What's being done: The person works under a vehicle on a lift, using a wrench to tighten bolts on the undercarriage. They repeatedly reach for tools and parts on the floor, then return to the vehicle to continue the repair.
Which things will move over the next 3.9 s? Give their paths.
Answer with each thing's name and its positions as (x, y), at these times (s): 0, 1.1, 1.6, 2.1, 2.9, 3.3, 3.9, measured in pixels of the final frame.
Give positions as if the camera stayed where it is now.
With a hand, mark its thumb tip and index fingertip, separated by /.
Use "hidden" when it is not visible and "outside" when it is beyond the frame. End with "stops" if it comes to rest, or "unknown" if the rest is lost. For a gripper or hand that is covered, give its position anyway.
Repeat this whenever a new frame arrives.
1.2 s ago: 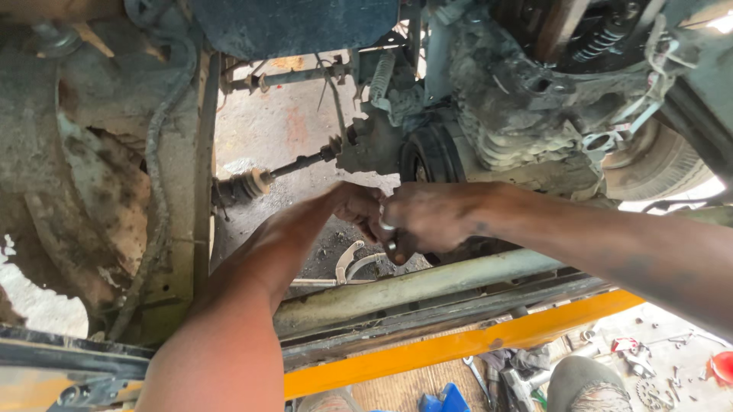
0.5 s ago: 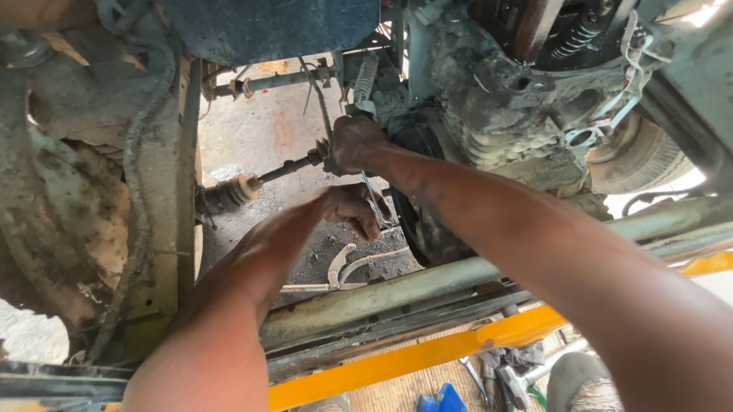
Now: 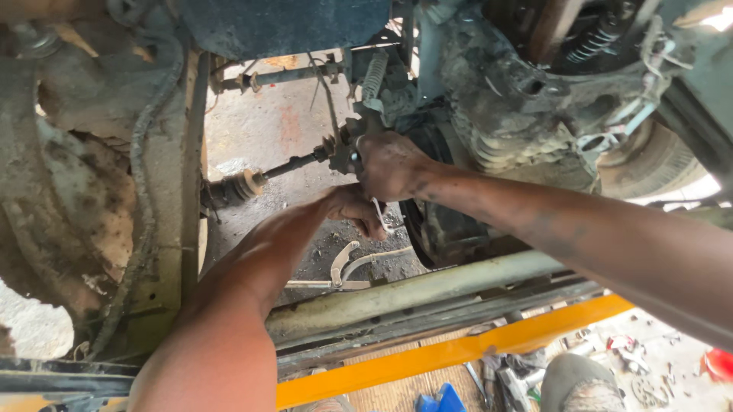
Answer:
silver metal wrench: (376, 204) (370, 188) (378, 204) (370, 190) (369, 186) (381, 219) (345, 162)
left hand: (379, 234)/(381, 220) (380, 236)/(381, 222) (381, 235)/(384, 218) (382, 231)/(382, 218) (381, 240)/(370, 234) (386, 244)/(379, 239) (334, 204)/(327, 203)
right hand: (373, 177)/(371, 152) (345, 151)/(351, 146) (362, 157)/(361, 152) (331, 141)/(342, 148) (336, 152)/(352, 152) (363, 190)/(368, 186) (353, 126)/(337, 119)

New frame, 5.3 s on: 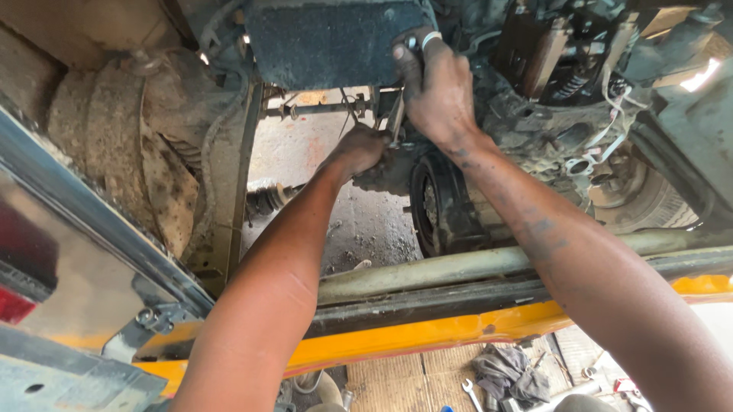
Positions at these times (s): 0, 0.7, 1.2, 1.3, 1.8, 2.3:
silver metal wrench: (400, 110) (396, 115) (404, 192) (405, 191) (390, 102) (405, 188)
left hand: (390, 137)/(390, 157) (395, 144)/(397, 144) (386, 150)/(390, 143) (386, 150)/(390, 145) (390, 153)/(394, 145) (378, 150)/(378, 147)
right hand: (400, 47)/(404, 45) (397, 42)/(401, 51) (426, 214)/(416, 209) (424, 206)/(415, 201) (390, 67)/(394, 60) (433, 215)/(415, 198)

